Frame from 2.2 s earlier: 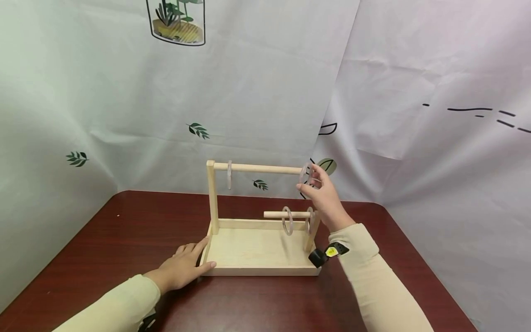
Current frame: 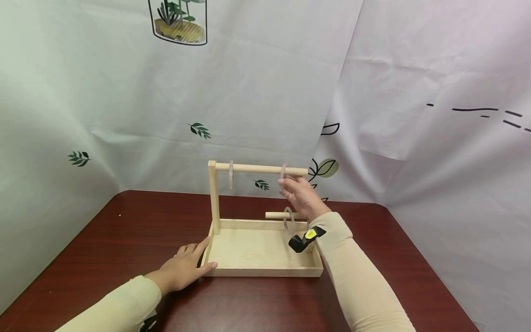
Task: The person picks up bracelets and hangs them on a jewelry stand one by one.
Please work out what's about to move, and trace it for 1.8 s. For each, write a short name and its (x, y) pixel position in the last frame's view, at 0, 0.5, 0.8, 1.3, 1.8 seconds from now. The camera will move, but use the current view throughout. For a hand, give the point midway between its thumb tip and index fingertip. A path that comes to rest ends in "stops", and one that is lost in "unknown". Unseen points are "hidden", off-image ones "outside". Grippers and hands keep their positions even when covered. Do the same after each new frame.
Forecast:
translucent pale pink bracelet: (283, 177) (276, 177) (271, 177) (266, 176) (267, 177)
right hand: (278, 175) (272, 175) (267, 175) (260, 174) (261, 175)

